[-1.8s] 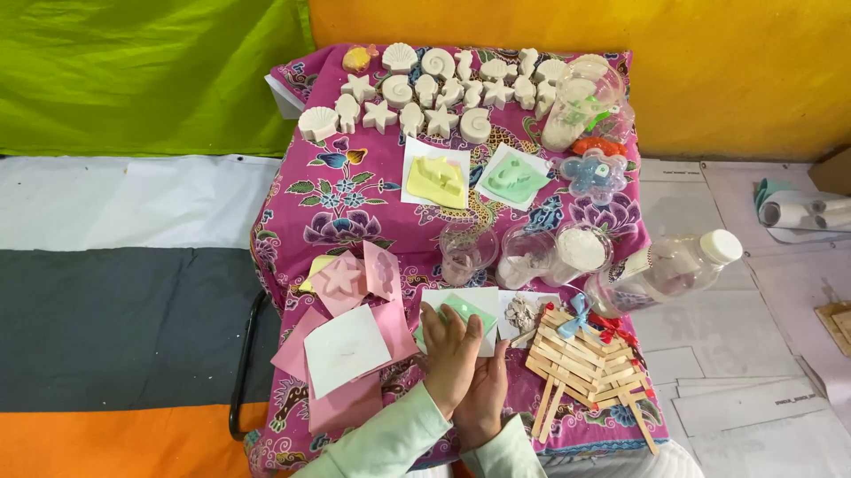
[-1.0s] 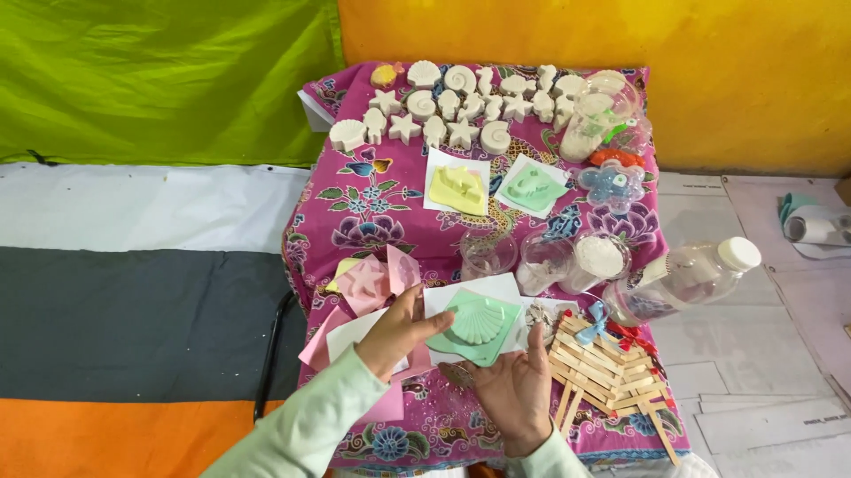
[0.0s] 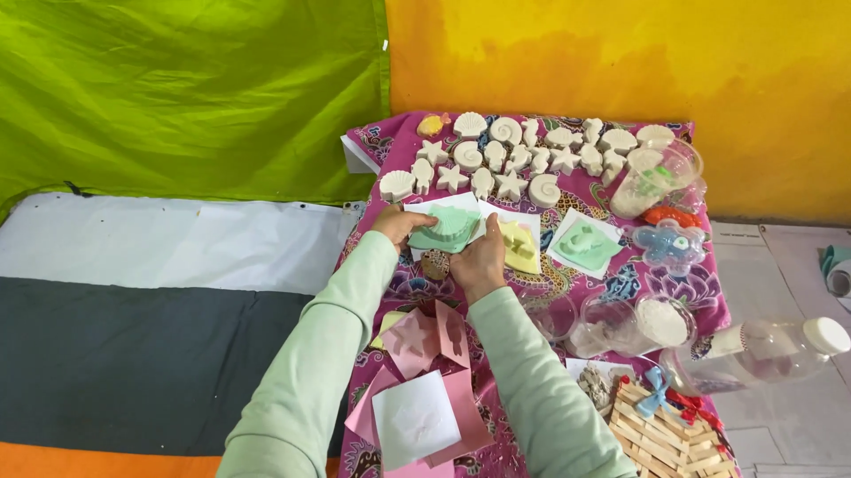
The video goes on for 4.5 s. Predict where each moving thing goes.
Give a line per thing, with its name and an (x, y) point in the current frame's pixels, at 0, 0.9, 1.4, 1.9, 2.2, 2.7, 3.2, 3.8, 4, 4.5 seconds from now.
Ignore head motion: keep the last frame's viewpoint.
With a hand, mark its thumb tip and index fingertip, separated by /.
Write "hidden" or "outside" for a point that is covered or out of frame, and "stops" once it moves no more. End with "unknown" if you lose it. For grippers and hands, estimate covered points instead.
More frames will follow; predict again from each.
yellow dolphin silicone mold: (517, 246) (517, 246) (517, 246) (517, 246) (517, 246) (517, 246) (517, 246) (497, 239) stops
left hand: (438, 223)/(424, 213) (431, 230)/(405, 210) (430, 228)/(404, 206) (440, 235)/(440, 232) (448, 243)/(442, 228) (450, 249)/(443, 229) (456, 253)/(441, 227) (495, 273)/(481, 250) (488, 278)/(473, 254) (483, 284)/(467, 262)
right hand: (502, 210)/(464, 205) (489, 207)/(457, 221) (494, 202)/(468, 231) (496, 208)/(478, 234) (498, 220)/(479, 241) (529, 241)/(506, 245) (599, 232)/(595, 215) (502, 243)/(498, 221) stops

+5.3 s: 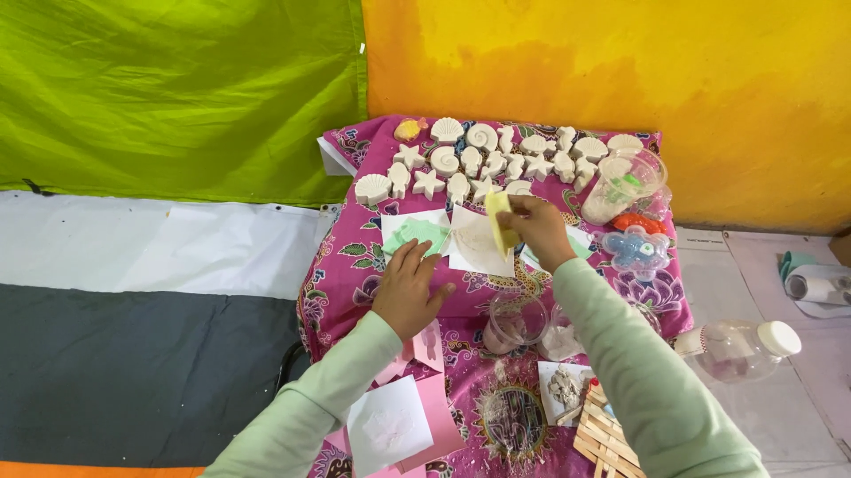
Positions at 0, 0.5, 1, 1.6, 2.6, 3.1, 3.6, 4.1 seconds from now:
yellow dolphin silicone mold: (500, 220) (529, 288) (457, 413) (412, 383) (424, 408) (492, 475) outside (534, 432)
white paper square: (477, 243) (477, 243) (477, 243) (484, 248) (578, 381) (549, 459) stops
white plaster dolphin: hidden (516, 285) (446, 410) (398, 390) (419, 401) (478, 463) (521, 477) (516, 429)
left hand: (455, 286)/(438, 259) (457, 306)/(458, 280) (401, 389)/(446, 380) (351, 389)/(392, 360) (388, 403)/(412, 359) outside/(466, 418) outside/(498, 430) (492, 430)/(493, 421)
right hand: (497, 216)/(506, 200) (553, 270)/(528, 281) (477, 402)/(457, 386) (505, 245)/(493, 218) (645, 386)/(651, 370) (578, 461)/(591, 447) (575, 472)/(565, 459) (563, 433)/(558, 431)

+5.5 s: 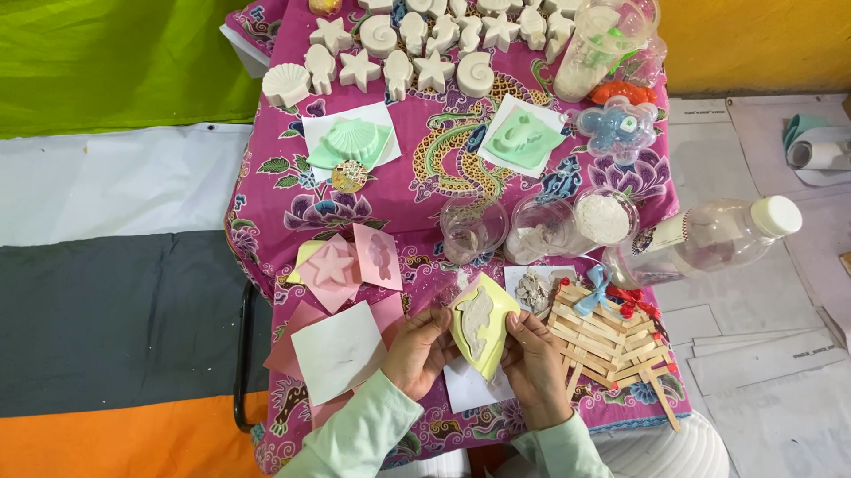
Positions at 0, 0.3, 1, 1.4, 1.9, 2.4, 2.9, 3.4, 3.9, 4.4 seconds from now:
yellow dolphin silicone mold: (483, 325) (483, 324) (487, 342) (484, 346) stops
white plaster dolphin: (473, 323) (473, 321) (483, 339) (480, 343) stops
left hand: (442, 313)/(448, 323) (444, 314)/(447, 324) (470, 323)/(469, 320) (470, 326)/(473, 322) (468, 323)/(470, 325) (470, 323)/(471, 323) (467, 322)/(469, 323) (466, 322)/(468, 325) stops

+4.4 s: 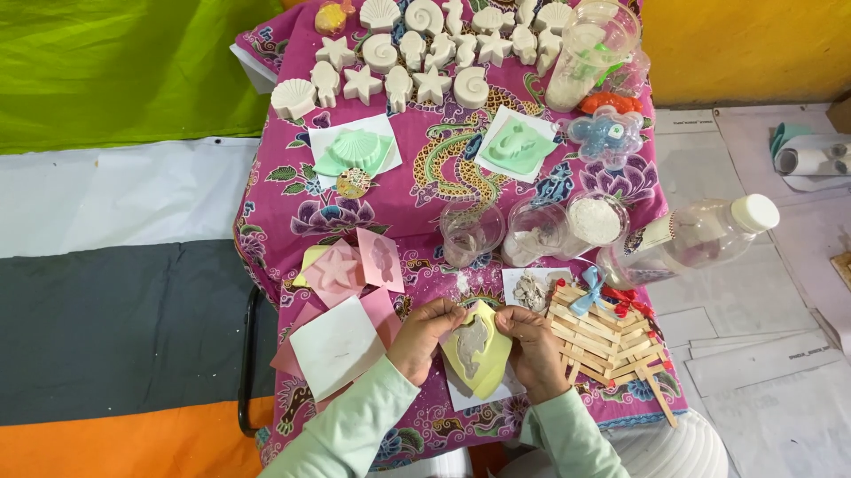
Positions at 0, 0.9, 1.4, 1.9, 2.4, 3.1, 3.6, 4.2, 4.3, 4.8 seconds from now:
left hand: (459, 315)/(460, 319) (461, 302)/(459, 305) (463, 300)/(463, 300) (457, 304)/(459, 304) (456, 305)/(458, 306) (452, 306)/(454, 305) (451, 308)/(455, 307) (448, 303)/(453, 304) stops
right hand: (499, 319)/(496, 320) (495, 307)/(494, 316) (496, 307)/(494, 315) (496, 306)/(494, 315) (497, 306)/(494, 313) (494, 300)/(489, 310) stops

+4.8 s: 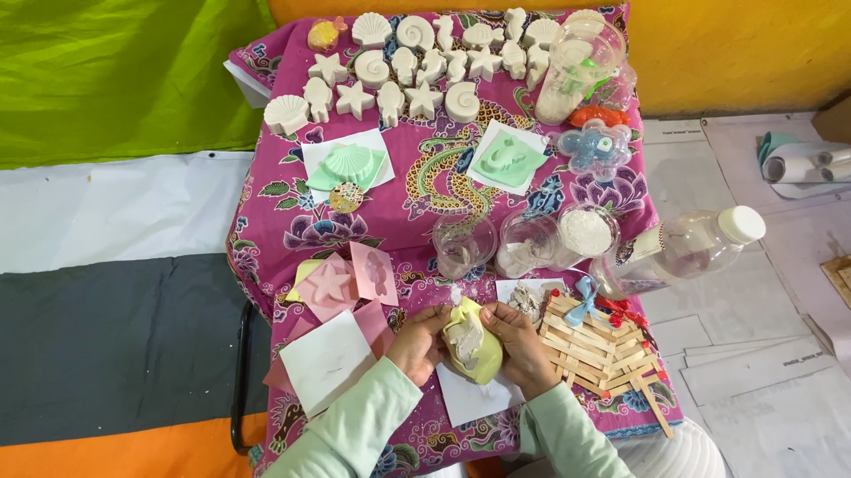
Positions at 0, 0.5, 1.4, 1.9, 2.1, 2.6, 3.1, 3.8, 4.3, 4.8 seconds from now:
yellow dolphin silicone mold: (472, 343) (468, 334) (475, 329) (476, 330) (474, 329) (469, 330) (466, 325) (454, 309) stops
white plaster dolphin: (465, 339) (457, 330) (469, 323) (469, 323) (471, 323) (472, 320) (474, 316) (474, 306) (479, 303) (481, 305)
left hand: (444, 306)/(449, 312) (434, 299)/(440, 302) (447, 325)/(450, 320) (442, 322)/(440, 324) (439, 320)/(441, 323) (436, 316)/(440, 322) (433, 312)/(443, 317) (439, 314)/(445, 314) (464, 334)/(449, 322) (456, 329)/(449, 321)
right hand: (484, 307)/(479, 315) (480, 322)/(481, 295) (494, 316)/(493, 292) (494, 316)/(492, 295) (493, 318)/(491, 295) (492, 316)/(489, 294) (492, 314)/(488, 290) (458, 330)/(486, 286) (468, 322)/(489, 287) (476, 321)/(492, 285)

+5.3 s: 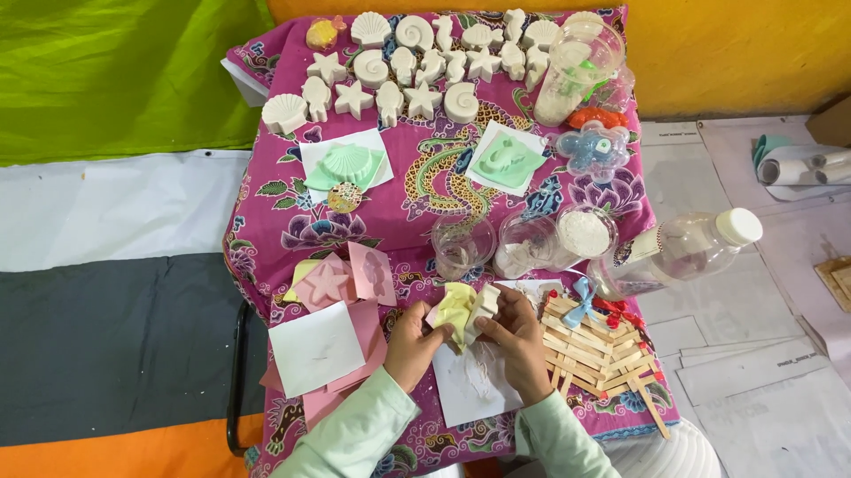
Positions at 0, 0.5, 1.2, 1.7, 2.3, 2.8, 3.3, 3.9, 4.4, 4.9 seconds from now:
left hand: (452, 329)/(444, 319) (449, 327)/(442, 322) (441, 322)/(438, 308) (440, 320)/(437, 308) (450, 321)/(433, 300) (454, 322)/(437, 315) (451, 317)/(429, 307) (447, 308)/(428, 302) (464, 324)/(435, 296) (457, 339)/(445, 287)
right hand: (483, 323)/(494, 290) (480, 322)/(492, 286) (488, 321)/(492, 289) (483, 323)/(492, 289) (482, 326)/(492, 290) (468, 332)/(483, 290) (471, 331)/(485, 290) (474, 328)/(488, 290) (483, 319)/(488, 288) (489, 310)/(496, 284)

